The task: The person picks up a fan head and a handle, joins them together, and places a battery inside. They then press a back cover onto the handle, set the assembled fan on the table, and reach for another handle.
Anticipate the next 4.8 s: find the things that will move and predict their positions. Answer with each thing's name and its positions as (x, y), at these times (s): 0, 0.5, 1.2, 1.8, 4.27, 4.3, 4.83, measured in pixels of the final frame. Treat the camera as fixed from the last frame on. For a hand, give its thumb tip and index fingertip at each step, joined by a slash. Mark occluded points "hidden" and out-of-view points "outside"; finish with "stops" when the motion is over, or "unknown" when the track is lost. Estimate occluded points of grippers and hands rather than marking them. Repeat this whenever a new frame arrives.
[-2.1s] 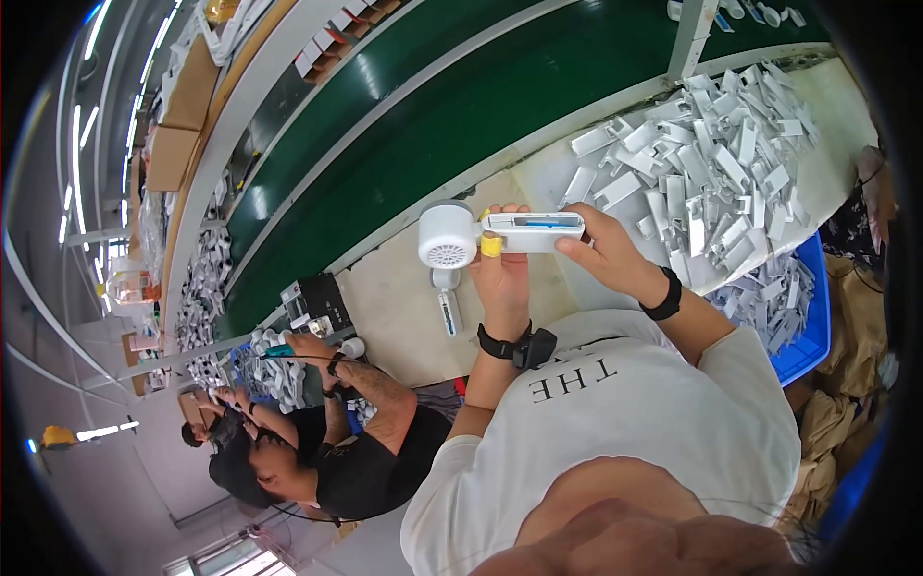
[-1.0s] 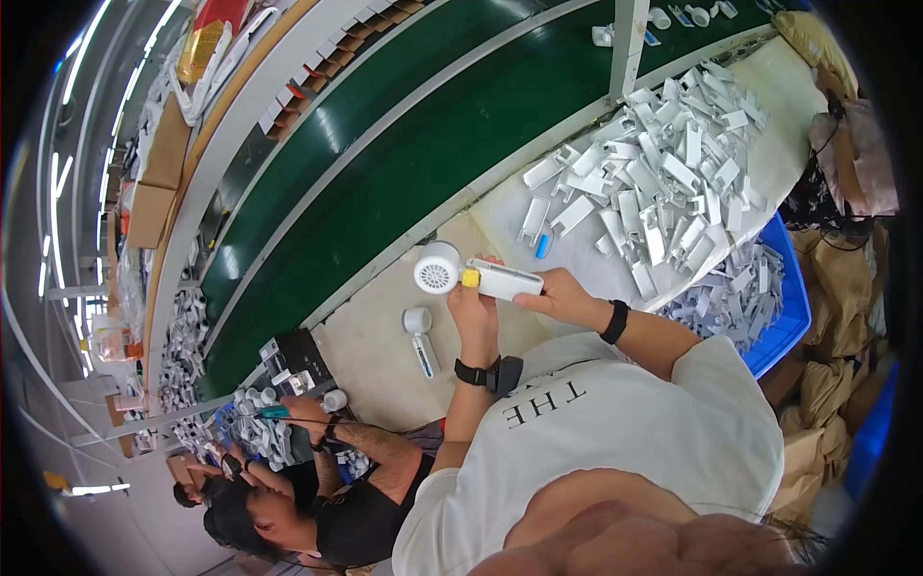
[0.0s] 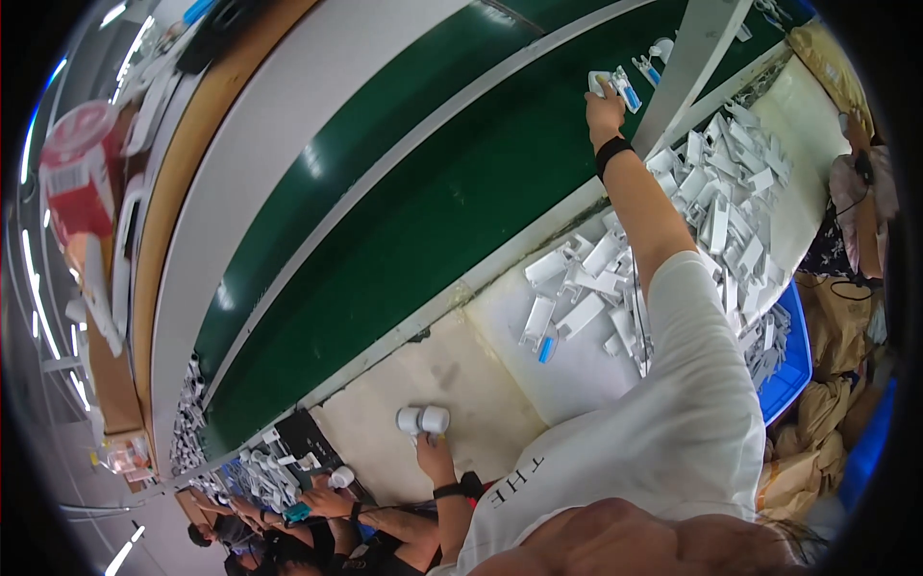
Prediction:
round white fan head: (598, 82) (555, 162) (524, 501) (504, 503) hidden hidden hidden
white fan handle with blue battery: (626, 91) (542, 118) (510, 462) (496, 466) (486, 488) stops
left hand: (440, 436)/(430, 431) (445, 416)/(437, 409) (522, 453)/(530, 430) (493, 444)/(496, 428) (507, 480)/(497, 457) stops
right hand: (589, 93)/(598, 79) (553, 129)/(555, 115) (536, 448)/(521, 441) (530, 433)/(520, 433) (519, 472)/(516, 479) stops

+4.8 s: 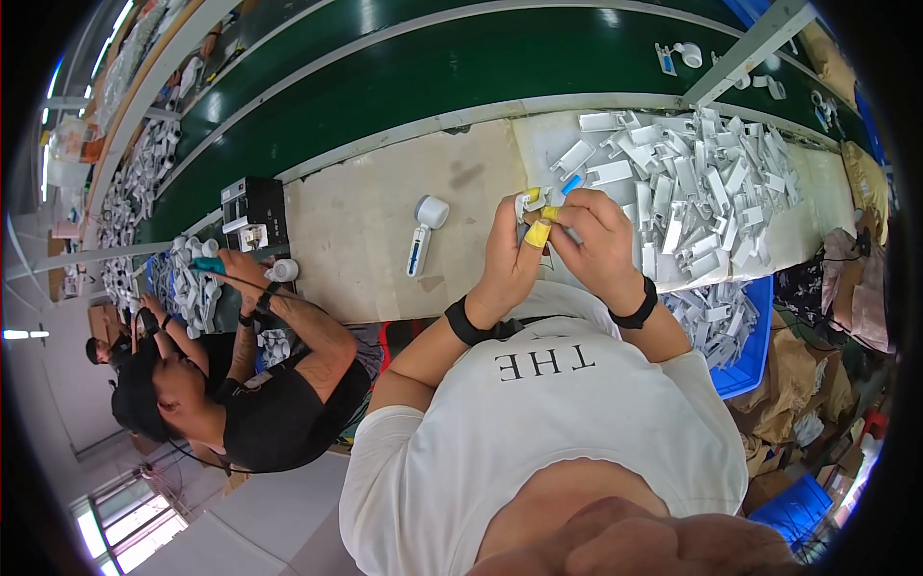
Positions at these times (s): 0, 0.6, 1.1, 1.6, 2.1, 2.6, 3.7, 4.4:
round white fan head: hidden hidden (569, 223) (589, 186) (588, 199) (583, 184) (564, 219) (530, 208)
white fan handle with blue battery: (529, 210) (530, 211) (529, 239) (529, 247) (532, 221) (522, 247) (536, 248) (515, 271)
left hand: (543, 223)/(539, 199) (542, 222)/(539, 200) (515, 209)/(542, 203) (529, 220)/(546, 215) (536, 232)/(536, 224) (539, 220)/(543, 218) (542, 265)/(532, 248) (520, 238)/(531, 237)
right hand: (555, 224)/(563, 215) (556, 225)/(561, 216) (560, 261)/(550, 184) (603, 210)/(599, 165) (606, 216)/(591, 179) (597, 204)/(586, 163) (564, 232)/(542, 199) (557, 174)/(545, 159)

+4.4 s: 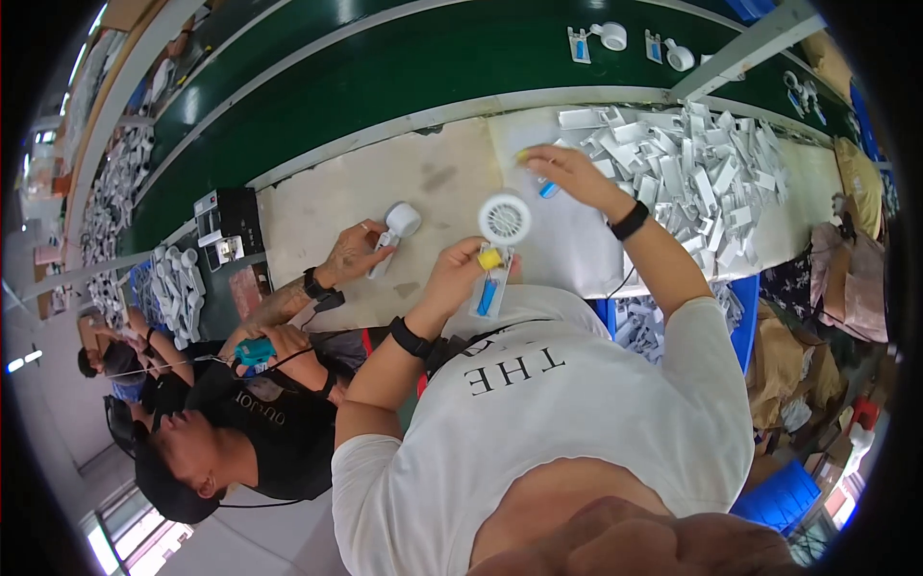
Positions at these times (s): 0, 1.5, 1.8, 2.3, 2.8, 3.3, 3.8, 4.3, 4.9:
round white fan head: (505, 219) (427, 199) (434, 204) (443, 214) (418, 206) (426, 208) (380, 211) (373, 185) (375, 163)
white fan handle with blue battery: (490, 285) (475, 212) (479, 216) (487, 228) (493, 225) (486, 228) (471, 212) (470, 198) (442, 178)
white handle back cover: hidden (510, 252) (513, 256) (517, 262) (542, 212) (496, 236) (471, 228) (468, 215) (436, 189)
left hand: (495, 252)/(506, 249) (468, 224)/(468, 200) (471, 232)/(472, 209) (480, 241)/(478, 216) (457, 226)/(460, 202) (459, 226)/(459, 202) (435, 219)/(429, 193) (419, 195)/(423, 171) (403, 172)/(410, 159)
right hand: (535, 179)/(523, 162) (508, 257)/(495, 224) (510, 262)/(495, 231) (513, 267)/(500, 234) (525, 238)/(531, 184) (488, 247)/(483, 198) (492, 241)/(487, 212) (493, 228)/(514, 219) (449, 208)/(463, 193)

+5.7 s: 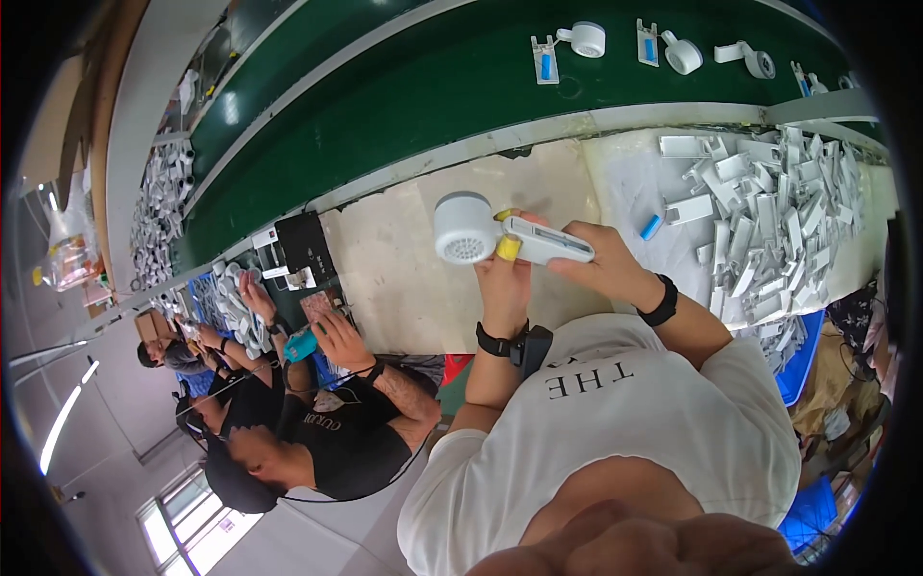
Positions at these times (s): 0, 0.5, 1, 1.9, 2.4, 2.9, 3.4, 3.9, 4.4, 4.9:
round white fan head: (464, 229) (495, 259) (486, 302) (506, 307) (494, 308) (477, 320) (464, 235) (406, 252) (411, 266) (411, 266)
white fan handle with blue battery: (548, 236) (562, 273) (568, 352) (591, 372) (577, 342) (604, 364) (531, 241) (432, 286) (416, 322) (416, 322)
white handle back cover: (545, 249) (561, 251) (576, 296) (582, 276) (576, 273) (564, 278) (538, 241) hidden hidden hidden
round white fan head: (587, 39) (587, 39) (587, 39) (587, 39) (587, 39) (587, 39) (587, 39) (464, 63) (529, 179) (598, 322)
white fan handle with blue battery: (545, 60) (545, 60) (545, 60) (545, 60) (545, 60) (545, 60) (545, 60) (545, 60) (508, 182) (550, 344)
left hand: (516, 238)/(513, 210) (534, 245)/(526, 212) (536, 261)/(529, 223) (549, 266)/(537, 224) (543, 260)/(522, 230) (524, 273)/(516, 233) (498, 230)/(508, 211) (431, 264)/(418, 268) (483, 235)/(473, 229) (499, 290)/(561, 274)
right hand: (555, 274)/(562, 253) (566, 260)/(562, 226) (583, 302)/(582, 279) (593, 285)/(590, 256) (574, 284)/(565, 254) (598, 277)/(603, 261) (551, 260)/(554, 245) (483, 77)/(475, 36) (568, 168)/(531, 120) (622, 291)/(608, 273)

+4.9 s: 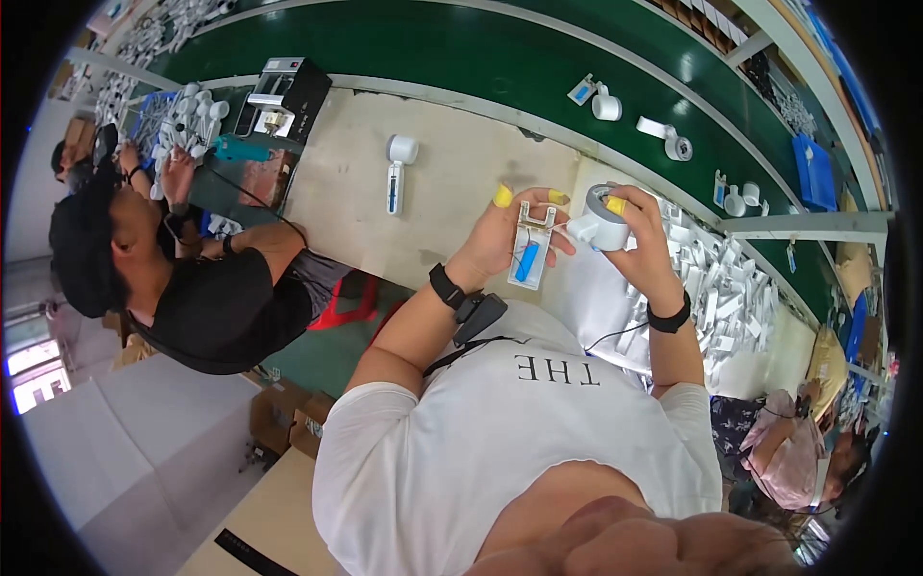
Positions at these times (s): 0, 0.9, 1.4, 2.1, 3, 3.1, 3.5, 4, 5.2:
round white fan head: (603, 219) (636, 271) (632, 268) (627, 275) (629, 259) (600, 210) (587, 186) (563, 189) (541, 209)
white fan handle with blue battery: (531, 248) (564, 326) (568, 289) (583, 285) (575, 298) (580, 276) (599, 259) (599, 228) (588, 228)
white handle back cover: hidden hidden hidden hidden hidden hidden (623, 246) (572, 239) (561, 235)
left hand: (509, 182)/(559, 201) (576, 265)/(582, 264) (569, 277)/(571, 266) (565, 291)/(563, 266) (548, 277)/(551, 281) (534, 237)/(543, 238) (544, 220)/(556, 216) (538, 213)/(544, 194) (534, 220)/(534, 199)
right hand: (597, 240)/(609, 201) (618, 269)/(643, 255) (628, 262)/(637, 265) (606, 285)/(596, 239) (587, 257)/(576, 232) (597, 245)/(595, 226) (623, 258)/(626, 234) (567, 254)/(586, 212) (555, 248)/(571, 208)

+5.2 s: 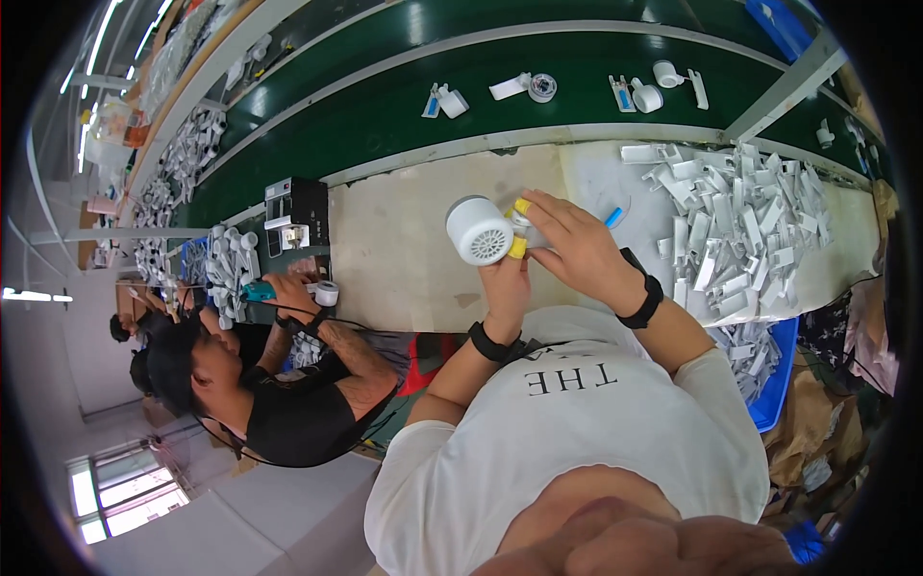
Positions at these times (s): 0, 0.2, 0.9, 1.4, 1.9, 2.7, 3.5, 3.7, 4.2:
round white fan head: (480, 230) (455, 215) (441, 194) (401, 238) (392, 232) stops
white fan handle with blue battery: (522, 228) (510, 222) (500, 220) (403, 265) (395, 269) stops
white handle back cover: (535, 236) (521, 232) (500, 235) hidden hidden hidden hidden hidden hidden
round white fan head: (453, 102) (453, 102) (453, 102) (419, 102) (416, 166) (582, 225) (596, 218) (593, 227) (574, 259)
white fan handle with blue battery: (431, 102) (431, 102) (431, 102) (431, 102) (386, 178) (481, 261) (508, 260) (508, 268) (528, 284)
left hand: (512, 232)/(506, 213) (500, 222)/(492, 203) (480, 215)/(479, 202) (411, 264)/(398, 263) (445, 216)/(474, 214) (554, 244)/(561, 233) (569, 250)/(563, 237) (565, 252)/(559, 237) (580, 285)/(567, 267)
right hand: (539, 250)/(528, 209) (529, 240)/(523, 198) (511, 261)/(529, 251) (431, 130)/(426, 106) (507, 202)/(475, 179) (625, 242)/(607, 200) (617, 224)/(616, 202) (619, 233)/(615, 203) (606, 266)/(579, 227)

